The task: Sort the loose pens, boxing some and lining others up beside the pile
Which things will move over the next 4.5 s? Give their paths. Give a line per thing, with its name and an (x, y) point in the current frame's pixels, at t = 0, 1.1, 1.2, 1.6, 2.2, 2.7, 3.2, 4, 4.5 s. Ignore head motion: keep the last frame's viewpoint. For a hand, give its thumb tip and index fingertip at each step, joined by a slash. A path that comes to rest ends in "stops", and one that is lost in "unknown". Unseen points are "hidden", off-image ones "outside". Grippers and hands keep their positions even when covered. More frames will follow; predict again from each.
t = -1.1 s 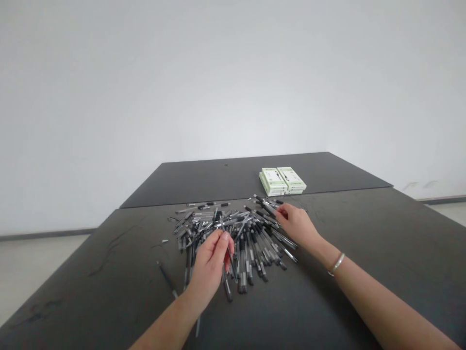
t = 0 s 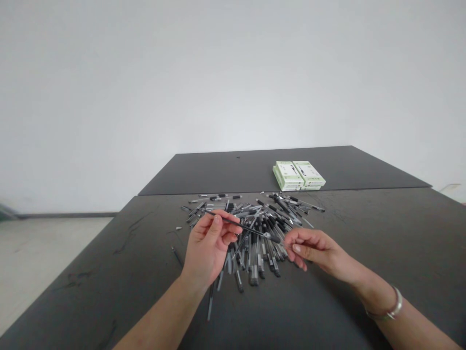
clear pen with black grip: (282, 247) (304, 230) (307, 229) (292, 230) (285, 250) (284, 251) (275, 247) (265, 249) (243, 246)
thin black ink refill: (237, 225) (275, 256) (276, 256) (267, 270) (242, 231) (225, 226) (245, 235) hidden hidden
left hand: (225, 217)/(228, 217) (274, 263)/(275, 282) (275, 264)/(278, 284) (276, 267)/(272, 274) (217, 218)/(225, 220) (214, 218)/(226, 222) (247, 238)/(257, 233) (264, 249)/(270, 234) (247, 230)/(254, 238)
right hand: (293, 246)/(287, 250) (283, 248)/(275, 248) (284, 244)/(277, 246) (282, 246)/(274, 248) (282, 248)/(276, 265) (282, 248)/(278, 264) (279, 249)/(274, 258) (270, 256)/(257, 263) (270, 192)/(263, 191)

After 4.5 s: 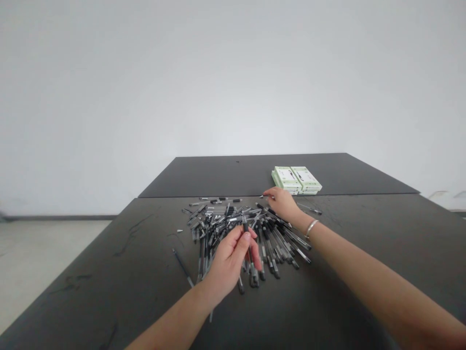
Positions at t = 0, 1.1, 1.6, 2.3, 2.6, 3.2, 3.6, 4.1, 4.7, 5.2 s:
clear pen with black grip: (248, 247) (243, 241) (243, 240) (248, 240) (253, 245) (252, 248) (253, 250) (254, 248) stops
silver pen tip cone: (261, 196) (258, 193) (254, 195) (270, 216) (282, 225) (284, 229) (278, 236) stops
left hand: (251, 231)/(257, 239) (246, 228)/(253, 238) (247, 228)/(254, 237) (255, 236)/(263, 232) (261, 246)/(270, 241) (261, 248)/(270, 242) (262, 251)/(271, 242) (261, 249)/(265, 239) stops
right hand: (270, 196)/(263, 195) (262, 193)/(258, 185) (255, 194)/(253, 195) (275, 219)/(269, 215) (282, 230)/(277, 224) (285, 232)/(279, 230) (281, 241)/(273, 239) (278, 241)/(273, 239) (279, 245)/(274, 241) (276, 241)/(275, 244)

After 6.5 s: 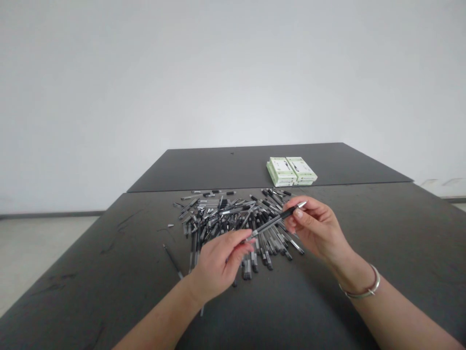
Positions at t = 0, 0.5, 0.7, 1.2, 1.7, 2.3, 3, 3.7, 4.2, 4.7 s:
clear pen with black grip: (275, 221) (287, 255) (287, 263) (288, 271) (278, 260) (266, 231) (209, 194) (206, 199) stops
silver pen tip cone: (301, 204) (292, 226) (290, 238) (287, 243) (275, 224) (282, 214) (211, 166) (208, 173) stops
left hand: (247, 247)/(254, 234) (279, 299)/(293, 290) (286, 308)/(299, 299) (288, 316)/(297, 310) (286, 319)/(288, 300) (253, 252)/(263, 233) (211, 203)/(214, 205) (210, 204)/(212, 204) (212, 207)/(213, 206) (213, 209)/(213, 208)
right hand: (294, 212)/(290, 207) (293, 236)/(281, 245) (292, 248)/(280, 261) (291, 253)/(279, 269) (272, 229)/(268, 244) (282, 210)/(281, 214) (271, 211)/(269, 212) (230, 266)/(225, 261) (237, 256)/(236, 258) (263, 226)/(256, 226)

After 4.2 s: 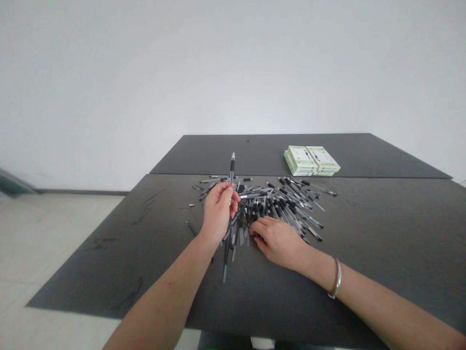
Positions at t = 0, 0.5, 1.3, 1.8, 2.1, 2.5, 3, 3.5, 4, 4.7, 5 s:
clear pen with black grip: (231, 182) (232, 182) (221, 181) (223, 182) (227, 183) (228, 185) (230, 186) (232, 187) (235, 188) (261, 206) (267, 212)
silver pen tip cone: (233, 157) (235, 157) (222, 157) (224, 160) (228, 162) (231, 163) (234, 165) (237, 166) (241, 168) (279, 189) (286, 200)
clear pen cap with black clip: hidden hidden hidden hidden hidden hidden hidden hidden (312, 191) (313, 191) (305, 208)
left hand: (236, 188)/(236, 188) (237, 191)/(237, 190) (228, 188)/(225, 188) (228, 189)/(226, 191) (230, 192)/(229, 193) (232, 193)/(231, 195) (234, 194)/(233, 196) (237, 196)/(235, 197) (238, 198)/(237, 199) (252, 214)/(255, 217) (255, 219)/(259, 221)
right hand: (257, 237)/(255, 239) (284, 212)/(277, 211) (258, 197)/(251, 196) (267, 198)/(262, 200) (266, 187)/(259, 190) (255, 190)/(254, 192) (262, 193)/(261, 196) (317, 187)/(309, 185) (312, 193)/(308, 192) (314, 185)/(316, 188) (309, 199)/(303, 198)

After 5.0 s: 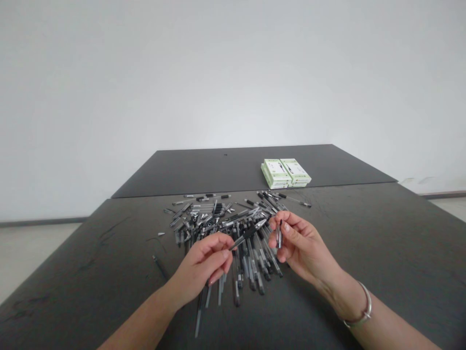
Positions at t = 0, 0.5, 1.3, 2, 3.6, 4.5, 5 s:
clear pen with black grip: (242, 239) (243, 241) (246, 245) (249, 246) (246, 236) (318, 212) (346, 202)
silver pen tip cone: (261, 223) (266, 233) hidden hidden hidden hidden hidden
clear pen cap with black clip: (279, 235) (279, 234) (278, 239) (276, 241) (269, 235) hidden hidden
left hand: (229, 249)/(235, 250) (223, 247)/(231, 246) (224, 250)/(233, 251) (226, 250)/(238, 251) (220, 233)/(224, 234) (218, 235)/(219, 225) (220, 237)/(222, 234)
right hand: (281, 225)/(277, 223) (280, 240)/(277, 230) (282, 244)/(275, 233) (276, 245)/(269, 236) (271, 234)/(264, 232) unknown

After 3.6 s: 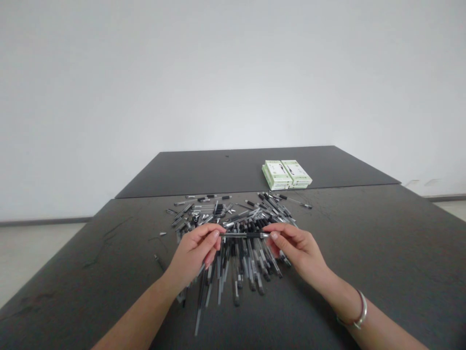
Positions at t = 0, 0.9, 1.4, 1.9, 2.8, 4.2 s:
clear pen with black grip: (246, 235) (328, 210) (349, 204) (353, 207) (327, 204) (334, 210)
left hand: (220, 232)/(225, 233) (219, 234)/(220, 224) (221, 236)/(222, 234) (220, 238)/(221, 239) (217, 238)/(221, 240) (220, 242)/(223, 242)

